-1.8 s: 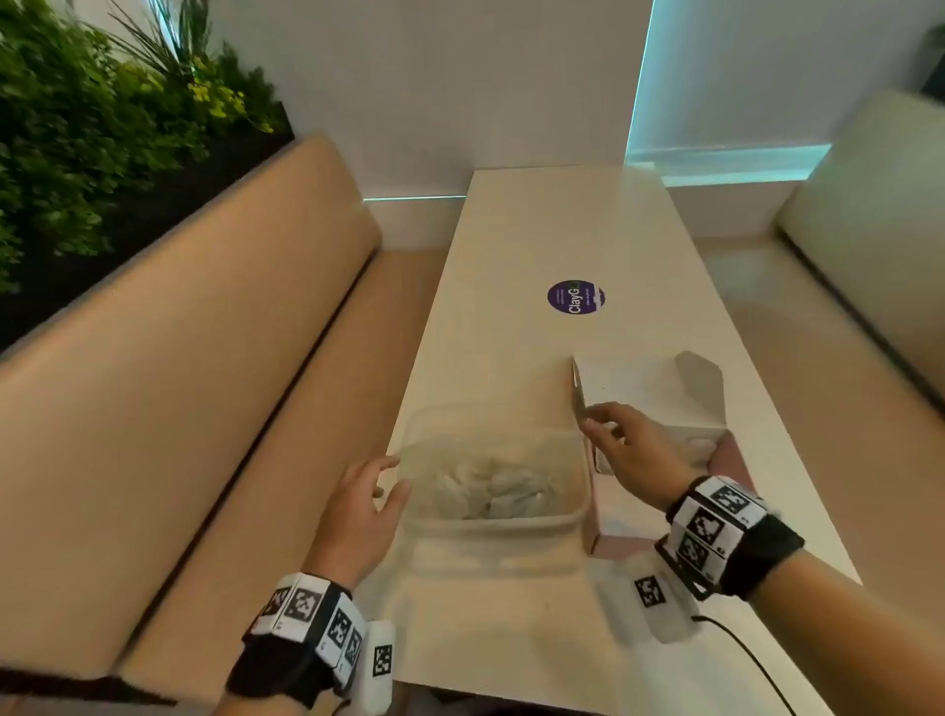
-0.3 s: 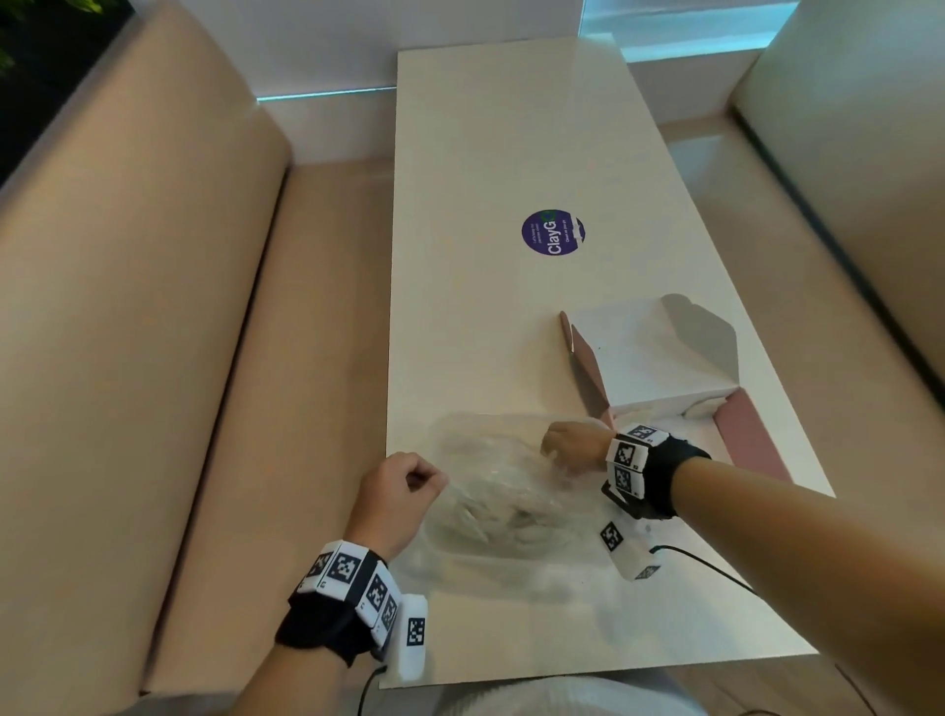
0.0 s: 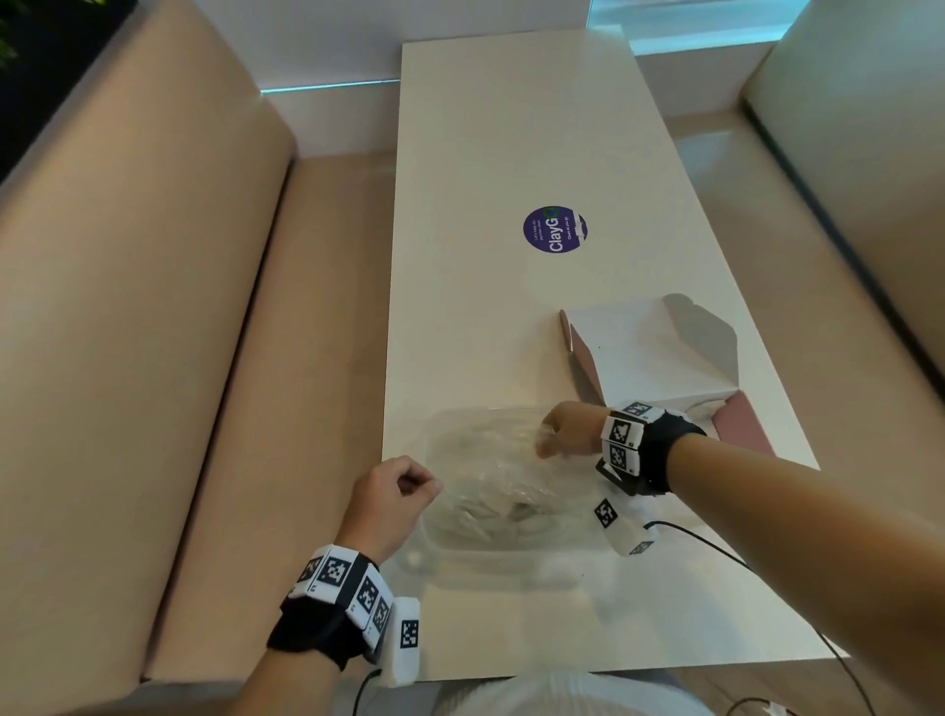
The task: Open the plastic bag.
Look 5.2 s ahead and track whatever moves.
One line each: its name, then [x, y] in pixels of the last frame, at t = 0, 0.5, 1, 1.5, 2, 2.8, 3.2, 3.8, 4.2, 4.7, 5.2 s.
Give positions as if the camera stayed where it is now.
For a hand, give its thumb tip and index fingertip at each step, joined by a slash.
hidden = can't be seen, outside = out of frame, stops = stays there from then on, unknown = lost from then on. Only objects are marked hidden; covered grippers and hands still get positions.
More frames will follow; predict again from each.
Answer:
clear zip plastic bag: [495, 487] [500, 446] [478, 315] [483, 430] [501, 510] [493, 525] [539, 524] [512, 538] [501, 526] [488, 514] [511, 476]
left hand: [439, 480]/[432, 483] [422, 487]/[420, 477] [371, 354]/[369, 346] [384, 399]/[410, 388] [442, 461]/[446, 464] [420, 435]/[425, 460] [449, 428]/[456, 465] [442, 430]/[444, 468] [438, 430]/[431, 462] [381, 439]/[382, 461] [402, 439]/[393, 459]
right hand: [537, 452]/[548, 448] [518, 356]/[532, 356] [516, 262]/[519, 267] [538, 306]/[520, 299] [544, 459]/[540, 406] [456, 445]/[466, 438] [489, 433]/[500, 438] [465, 461]/[443, 445] [461, 445]/[479, 453] [555, 429]/[571, 436] [600, 396]/[602, 384]

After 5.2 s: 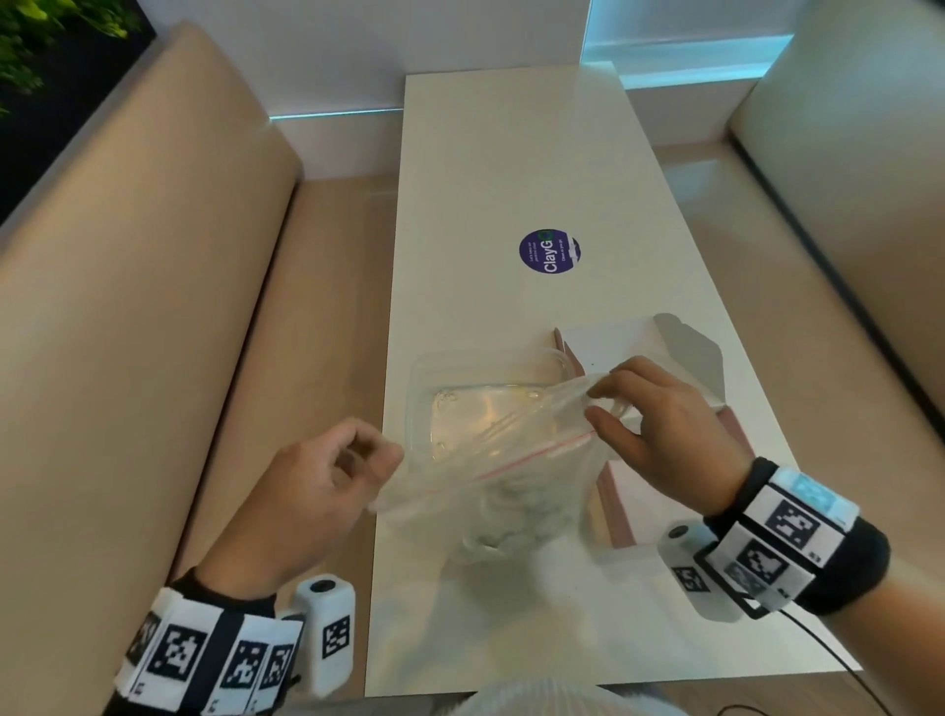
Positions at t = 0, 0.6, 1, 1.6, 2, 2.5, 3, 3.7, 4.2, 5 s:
clear zip plastic bag: [502, 475] [524, 485] [507, 485] [516, 511] [515, 513] [530, 511] [518, 518] [518, 516] [528, 527] [519, 529]
left hand: [401, 443]/[393, 464] [431, 504]/[397, 536] [388, 470]/[403, 469] [465, 515]/[442, 486] [432, 468]/[424, 509] [489, 528]/[470, 515] [468, 510]/[467, 508] [453, 488]/[466, 494] [453, 502]/[453, 510] [458, 549]/[472, 520]
right hand: [589, 407]/[590, 396] [621, 415]/[616, 409] [615, 447]/[597, 435] [594, 497]/[563, 469] [581, 480]/[582, 508] [586, 475]/[567, 467] [582, 490]/[575, 494] [575, 475]/[560, 485] [578, 503]/[562, 497] [573, 521]/[568, 482]

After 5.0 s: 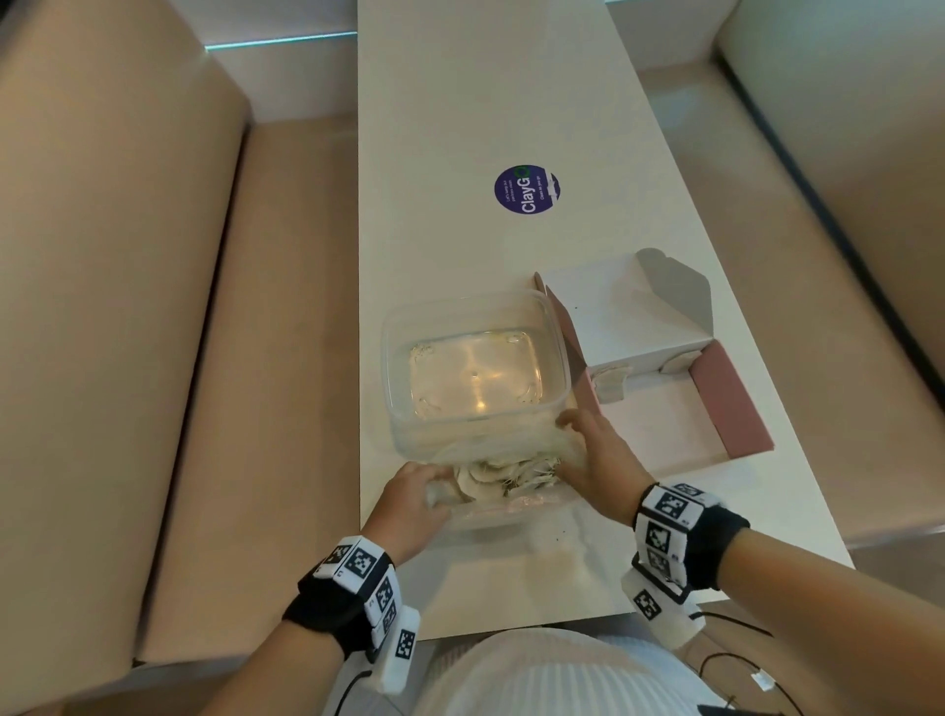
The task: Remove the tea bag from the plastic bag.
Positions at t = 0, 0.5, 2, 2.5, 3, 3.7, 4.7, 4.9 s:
clear zip plastic bag: [505, 480] [497, 470] [489, 475] [488, 472] [468, 483] [492, 496] stops
bunch of tea bags: hidden hidden hidden hidden [481, 461] [513, 427] [491, 430] [488, 433]
left hand: [444, 504]/[457, 475] [439, 492]/[447, 439] [468, 516]/[455, 450] [468, 519]/[453, 442] [440, 455]/[438, 446] [508, 435]/[525, 429] [480, 421]/[494, 403] [482, 419]/[495, 402]
right hand: [559, 469]/[553, 430] [575, 458]/[551, 448] [460, 491]/[482, 464] [470, 473]/[474, 460] [499, 461]/[496, 465] [520, 439]/[516, 420] [514, 423]/[524, 412] [502, 428]/[512, 419]

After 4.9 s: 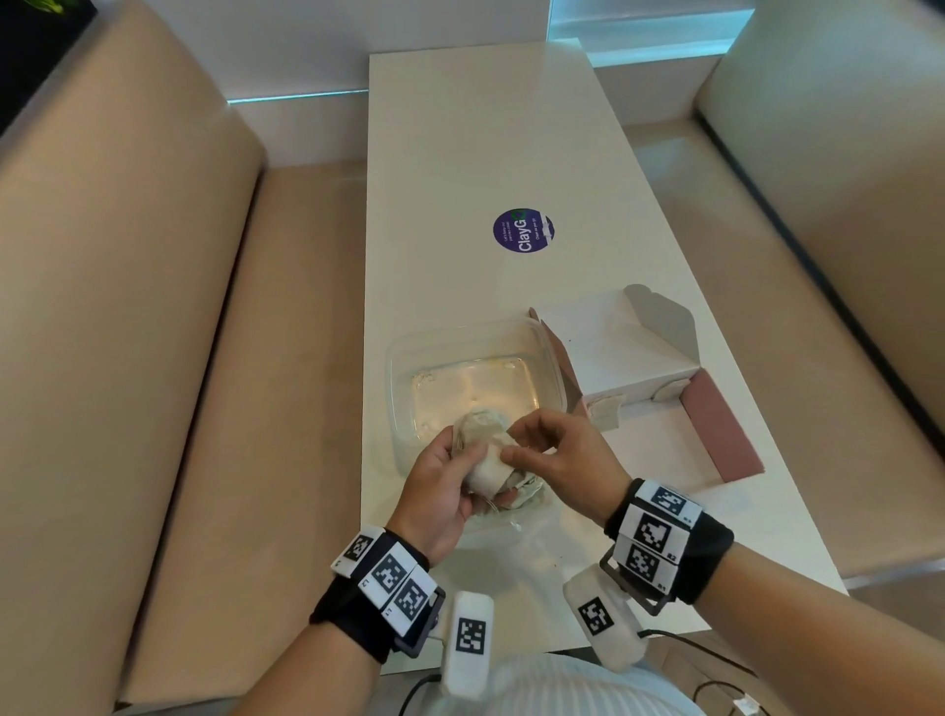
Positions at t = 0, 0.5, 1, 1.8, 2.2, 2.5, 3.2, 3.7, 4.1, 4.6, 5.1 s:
bunch of tea bags: [487, 453] [443, 432] [467, 450] [466, 435] [481, 439] [482, 441] [481, 439] [508, 454] [537, 429] [484, 439] [543, 450]
left hand: [482, 440]/[494, 425] [426, 424]/[436, 413] [449, 431]/[459, 424] [444, 421]/[445, 404] [486, 432]/[477, 413] [478, 426]/[480, 410] [483, 428]/[482, 414] [446, 421]/[448, 423] [457, 417]/[460, 412] [477, 429]/[479, 413] [439, 416]/[454, 420]
right hand: [501, 449]/[510, 440] [544, 439]/[546, 438] [508, 463]/[504, 454] [539, 417]/[542, 415] [501, 441]/[499, 422] [490, 435]/[496, 441] [491, 436]/[488, 424] [524, 442]/[523, 442] [532, 397]/[528, 394] [488, 423]/[483, 418] [547, 431]/[542, 434]

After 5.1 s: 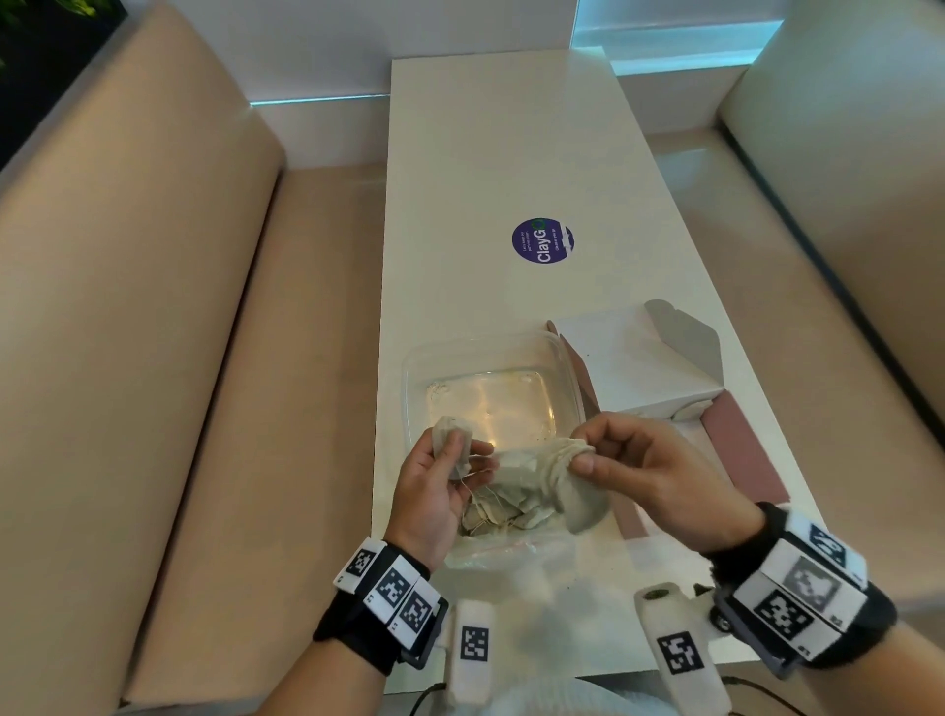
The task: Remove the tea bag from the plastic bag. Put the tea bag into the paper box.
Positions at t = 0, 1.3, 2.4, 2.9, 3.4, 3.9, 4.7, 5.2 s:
bunch of tea bags: [569, 480] [588, 418] [700, 432] [694, 423] [690, 424] [699, 424] stops
white tea bag: [453, 447] hidden [516, 484] [519, 483] [520, 492] [519, 487] [515, 482] [439, 446]
left hand: [457, 435]/[472, 439] [595, 446]/[546, 364] [502, 493]/[509, 492] [521, 498]/[510, 481] [530, 522]/[526, 464] [514, 490]/[523, 474] [511, 482]/[522, 477] [437, 444]/[451, 439]
right hand: [575, 461]/[567, 462] [586, 393]/[592, 384] [709, 440]/[696, 426] [723, 410]/[710, 416] [726, 413]/[715, 414] [670, 454]/[665, 446] [672, 462]/[667, 458] [568, 466]/[573, 467]

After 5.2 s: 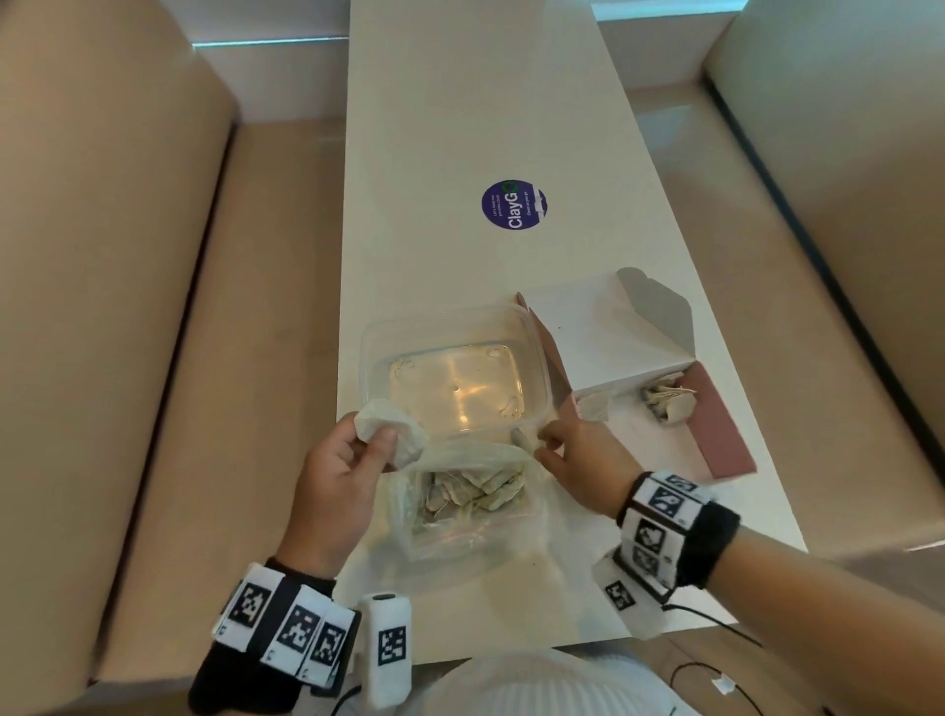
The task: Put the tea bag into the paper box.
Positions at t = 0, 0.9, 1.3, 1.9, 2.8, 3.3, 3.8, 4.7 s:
white tea bag: [390, 433] [428, 431] [450, 476] [387, 489] [397, 472] [434, 463] [419, 493] [408, 492]
small greyish tea bag: [527, 438] [491, 534] [472, 485] hidden hidden hidden hidden hidden
pale tea bag clump: hidden hidden hidden hidden [463, 458] [457, 460] [457, 491] [457, 491]
left hand: [388, 430]/[402, 425] [430, 438]/[442, 438] [458, 465]/[475, 489] [385, 490]/[392, 497] [391, 464]/[395, 463] [433, 461]/[439, 467] [402, 481]/[407, 492] [396, 490]/[399, 504]
right hand: [531, 446]/[538, 446] [499, 501]/[486, 500] [463, 451]/[456, 445] [462, 493]/[459, 488] [487, 453]/[474, 449] [477, 459]/[478, 459] [509, 525]/[498, 486] [493, 507]/[482, 496]

